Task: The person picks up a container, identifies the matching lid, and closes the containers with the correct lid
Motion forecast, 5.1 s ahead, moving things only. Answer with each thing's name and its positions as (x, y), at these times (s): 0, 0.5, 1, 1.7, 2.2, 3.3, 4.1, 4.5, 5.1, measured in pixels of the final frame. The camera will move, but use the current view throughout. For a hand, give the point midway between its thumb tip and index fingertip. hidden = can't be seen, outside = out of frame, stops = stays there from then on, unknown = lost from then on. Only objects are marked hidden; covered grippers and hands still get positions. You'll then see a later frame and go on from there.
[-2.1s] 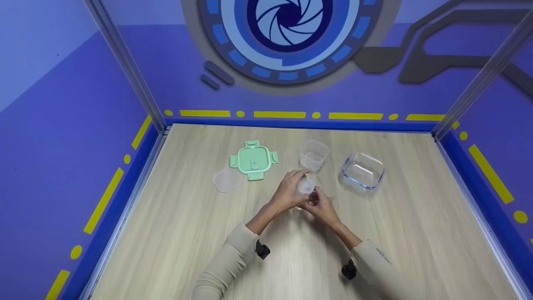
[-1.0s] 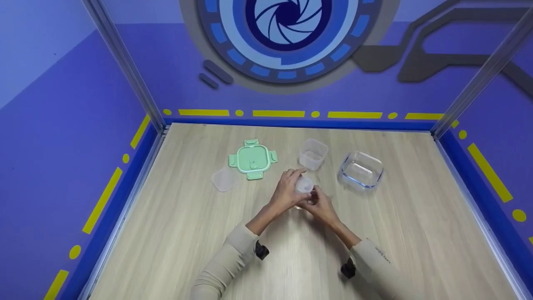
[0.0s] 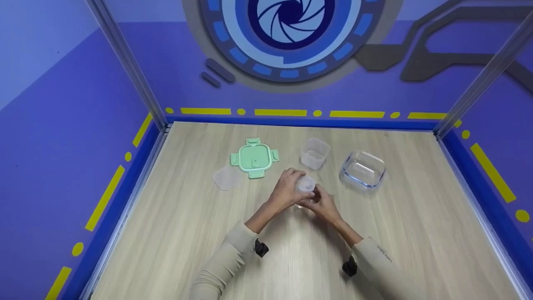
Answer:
tall clear jar: (304, 197) (304, 197) (304, 197) (305, 198) (313, 202) (417, 186) (417, 177) stops
round translucent jar lid: (306, 183) (306, 184) (306, 185) (306, 184) (316, 191) (429, 177) (428, 168) stops
left hand: (312, 187) (311, 187) (311, 188) (311, 187) (276, 182) (234, 189) (237, 192) stops
right hand: (305, 199) (304, 198) (304, 200) (304, 200) (314, 205) (416, 193) (418, 183) (429, 197) (396, 192)

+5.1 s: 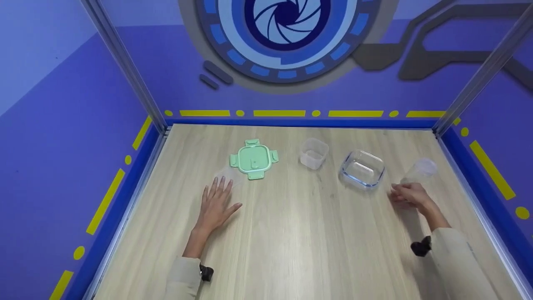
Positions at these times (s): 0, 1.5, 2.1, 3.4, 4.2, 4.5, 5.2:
square glass container: (361, 170) (326, 197) (303, 205) stops
green lid with flaps: (254, 159) (254, 159) (254, 159) (255, 159) (268, 158) (270, 158) (276, 159)
left hand: (239, 195) (244, 198) (249, 194) (235, 156) (252, 155) unknown
right hand: (396, 190) (345, 200) (323, 207) stops

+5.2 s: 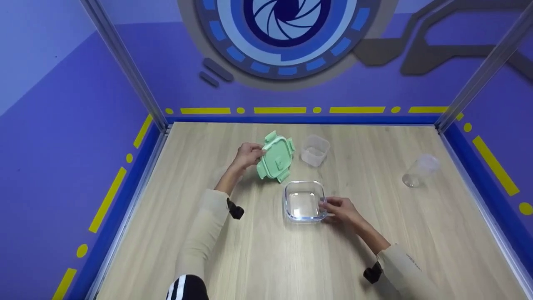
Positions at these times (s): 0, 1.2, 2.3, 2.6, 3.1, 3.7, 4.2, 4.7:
green lid with flaps: (277, 157) (296, 187) (300, 195) stops
left hand: (269, 154) (290, 201) (292, 212) (293, 202) (296, 203) (305, 205) stops
right hand: (323, 206) (322, 200) (322, 203) (322, 204) (322, 204) (321, 203) (331, 195) (325, 195)

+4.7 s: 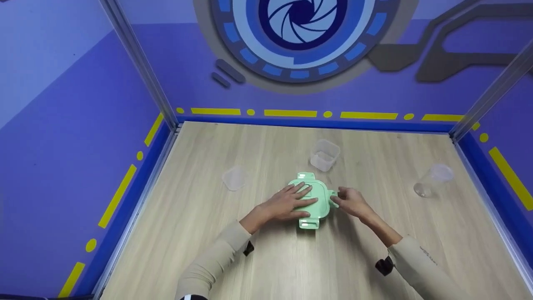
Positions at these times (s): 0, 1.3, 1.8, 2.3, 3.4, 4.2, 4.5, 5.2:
right hand: (334, 201) (326, 207) (324, 208) (325, 205) (329, 203) (330, 194) (329, 197) (328, 202)

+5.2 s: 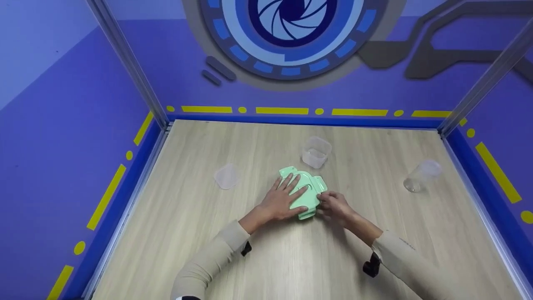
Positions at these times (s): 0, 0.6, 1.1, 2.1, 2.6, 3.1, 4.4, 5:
right hand: (321, 199) (323, 186) (320, 190) (325, 193) (319, 198) (317, 197) (316, 198) (315, 202)

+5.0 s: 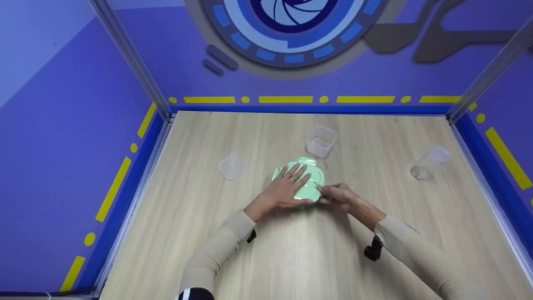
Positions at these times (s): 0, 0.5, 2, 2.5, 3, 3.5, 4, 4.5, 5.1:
right hand: (320, 191) (323, 178) (325, 187) (321, 174) (325, 180) (327, 182) (331, 188) (325, 192) (324, 191)

